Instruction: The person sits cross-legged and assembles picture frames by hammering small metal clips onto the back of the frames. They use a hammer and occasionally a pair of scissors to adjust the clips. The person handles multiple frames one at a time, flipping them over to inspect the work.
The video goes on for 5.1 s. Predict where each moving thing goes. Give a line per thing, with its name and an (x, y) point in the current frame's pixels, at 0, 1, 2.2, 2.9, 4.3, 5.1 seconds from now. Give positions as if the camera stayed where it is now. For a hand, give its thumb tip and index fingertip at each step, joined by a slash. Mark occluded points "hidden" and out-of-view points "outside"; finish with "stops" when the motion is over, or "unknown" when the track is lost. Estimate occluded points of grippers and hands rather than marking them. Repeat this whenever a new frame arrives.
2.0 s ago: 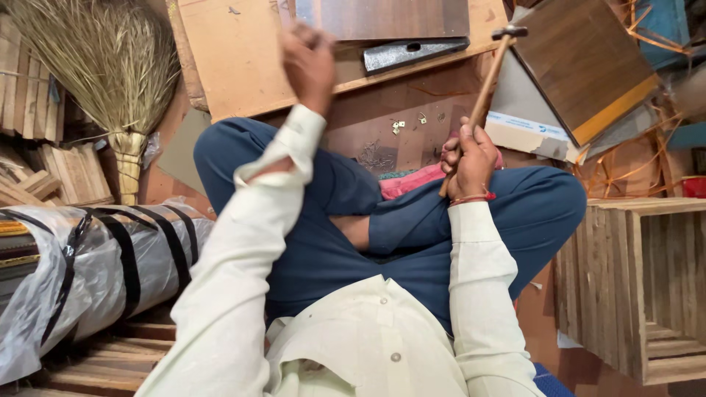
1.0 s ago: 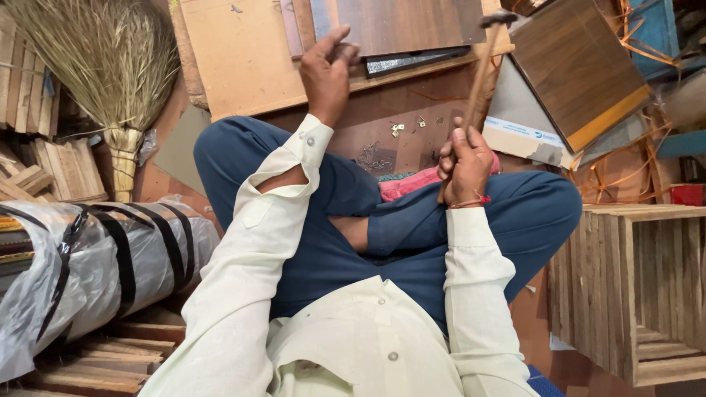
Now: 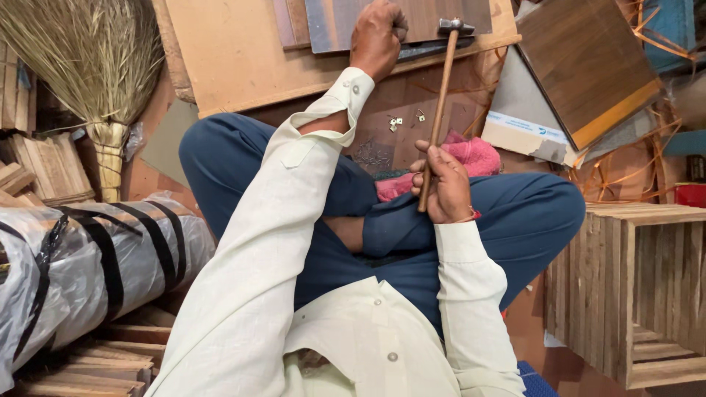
wooden-handled hammer: (440, 108) (428, 90) (458, 71) (438, 99) (423, 97) (415, 94)
wooden picture frame with lettering: (417, 13) (417, 13) (417, 4) (391, 49) (421, 11) (421, 11)
left hand: (395, 28)/(401, 26) (393, 30)/(400, 30) (401, 4)/(403, 1) (371, 50)/(361, 53) (385, 143)/(390, 140) (390, 121)/(397, 116)
right hand: (438, 150)/(421, 145) (437, 154)/(444, 133) (449, 151)/(458, 132) (440, 153)/(443, 142) (426, 149)/(431, 138) (422, 150)/(428, 138)

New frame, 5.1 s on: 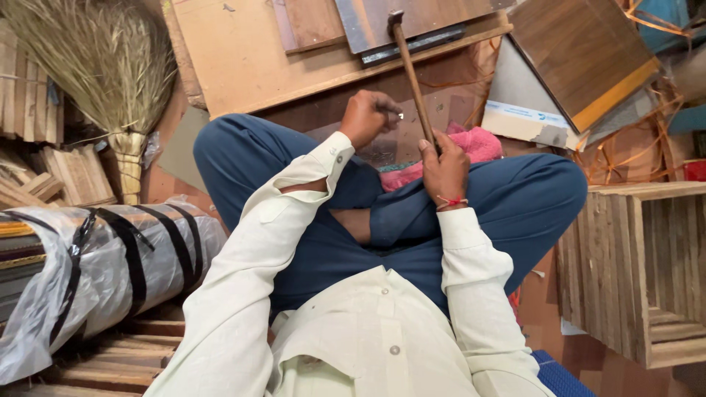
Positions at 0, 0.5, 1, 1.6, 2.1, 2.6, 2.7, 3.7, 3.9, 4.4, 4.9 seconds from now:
wooden-handled hammer: (415, 88) (414, 88) (412, 86) (410, 85) (399, 81) (393, 92) (394, 89) (387, 82) (390, 93) (410, 77) (373, 185)
wooden picture frame with lettering: (415, 14) (415, 14) (415, 14) (415, 14) (415, 14) (415, 14) (415, 14) (415, 14) (415, 14) (415, 14) (408, 29)
left hand: (394, 116)/(399, 112) (349, 36)/(353, 32) (355, 38)/(363, 36) (362, 41)/(366, 38) (364, 40)/(368, 40) (361, 43)/(370, 39) (361, 41)/(370, 41) (351, 39)/(357, 32) (351, 38)/(358, 30) (351, 38)/(360, 28) (366, 38)/(346, 38)
right hand: (424, 140)/(429, 129) (423, 143)/(429, 134) (422, 145)/(429, 137) (421, 144)/(428, 137) (421, 149)/(426, 134) (419, 153)/(423, 136) (422, 153)/(425, 137) (418, 147)/(423, 130) (422, 147)/(426, 135) (425, 162)/(427, 150) (404, 170)/(405, 175)

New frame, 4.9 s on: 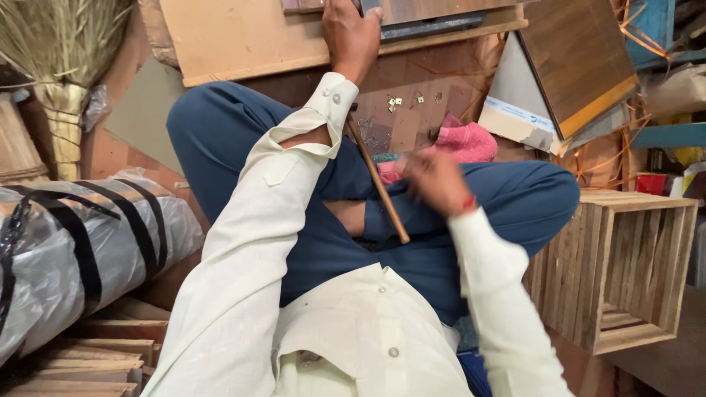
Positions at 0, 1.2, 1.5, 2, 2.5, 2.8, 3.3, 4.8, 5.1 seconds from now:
wooden picture frame with lettering: (430, 8) outside outside (404, 12) (412, 9) outside outside (576, 129) (584, 193)
small metal clip: (419, 99) (427, 98) (428, 98) (412, 82) (424, 78) (435, 63) (441, 49) (586, 170) (586, 170)
left hand: (377, 8)/(355, 4) (416, 63)/(415, 50) (390, 81)/(386, 70) (395, 83)/(392, 70) (401, 71)/(405, 69) outside outside (390, 88)/(381, 76) (347, 48)/(343, 39)
right hand: (404, 162)/(403, 166) (427, 96)/(428, 92) (434, 100)/(436, 92) (417, 87)/(414, 86) (430, 82)/(426, 82) (442, 71)/(437, 67) (449, 59)/(443, 55) (489, 152)/(525, 140) (525, 220)/(567, 207)

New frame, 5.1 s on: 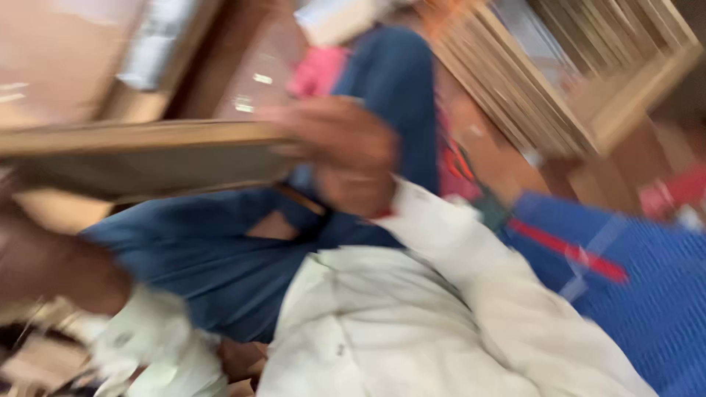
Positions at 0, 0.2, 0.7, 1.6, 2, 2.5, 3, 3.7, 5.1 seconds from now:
wooden picture frame with lettering: (143, 157) (205, 112) (151, 97) (167, 116) (183, 131) (141, 129) (149, 124) stops
orange-handled scissors: (460, 163) hidden hidden (556, 42) (287, 70) (295, 76) (300, 76) (262, 73) (245, 72)
left hand: (23, 171)/(20, 165) (78, 104)/(81, 98) (38, 109)/(36, 102) (109, 105)/(18, 76) (158, 131)/(114, 97) (213, 148)/(160, 96) (201, 115)/(179, 101) (210, 134)/(161, 80) (198, 122)/(169, 87)
right hand: (304, 143)/(279, 119) (346, 92)/(341, 57) (454, 138)/(456, 134) (494, 69)/outside (346, 134)/(305, 48) (347, 111)/(310, 56) (359, 81)/(316, 61) (321, 129)/(288, 57) (304, 105)/(267, 55)

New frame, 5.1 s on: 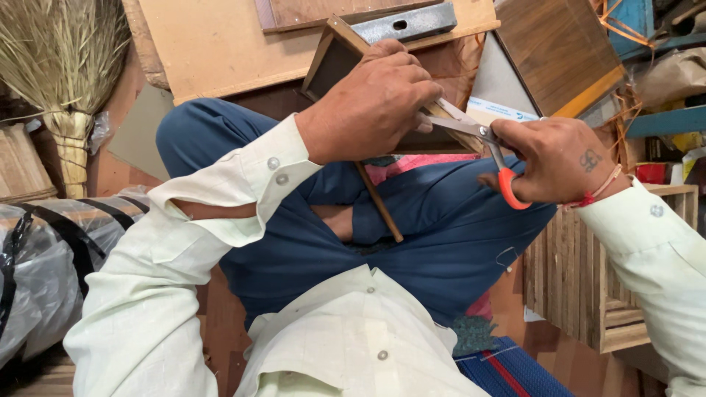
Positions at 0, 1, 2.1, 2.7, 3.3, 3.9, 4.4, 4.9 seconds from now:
orange-handled scissors: (485, 133) (467, 114) (462, 97) (448, 87) (460, 85) (447, 75) (448, 80) (438, 69)
left hand: (424, 132)/(435, 99) (416, 137)/(447, 79) (415, 115)/(433, 26) (382, 95)/(384, 58) (380, 70)/outside (367, 66)/(365, 19) (370, 43)/(365, 27) (353, 53)/outside
right hand: (483, 179)/(494, 131) (457, 180)/(479, 117) (450, 168)/(477, 103) (454, 138)/(459, 86) (449, 149)/(478, 98) (448, 128)/(452, 78) (456, 122)/(462, 92) (439, 144)/(457, 70)

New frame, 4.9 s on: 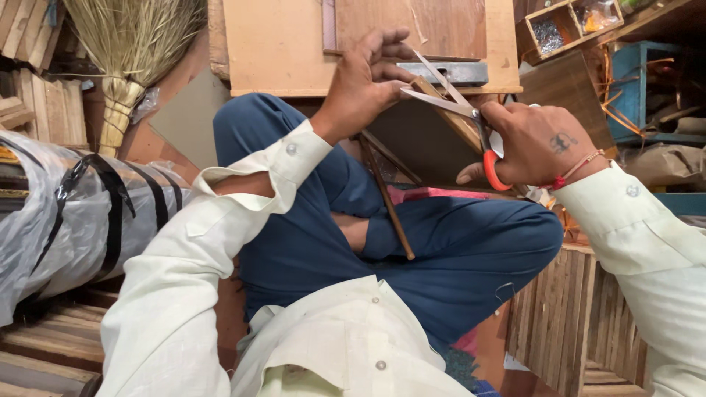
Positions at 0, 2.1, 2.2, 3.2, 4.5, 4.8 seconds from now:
wooden picture frame with lettering: (428, 132) (433, 55) (414, 71) (406, 66) stops
small metal clip: hidden (432, 146) (432, 146) hidden (422, 102) (422, 99)
left hand: (404, 87)/(404, 28) (413, 67)/(416, 64) (407, 108)/(410, 104) (432, 152)/(438, 145) (402, 103)/(402, 100) (404, 101)/(408, 103)
right hand: (465, 178)/(490, 119) (484, 291)/(494, 282) (487, 295)/(496, 286) (492, 307)/(487, 291) (427, 111)/(424, 108) (429, 108)/(424, 108)

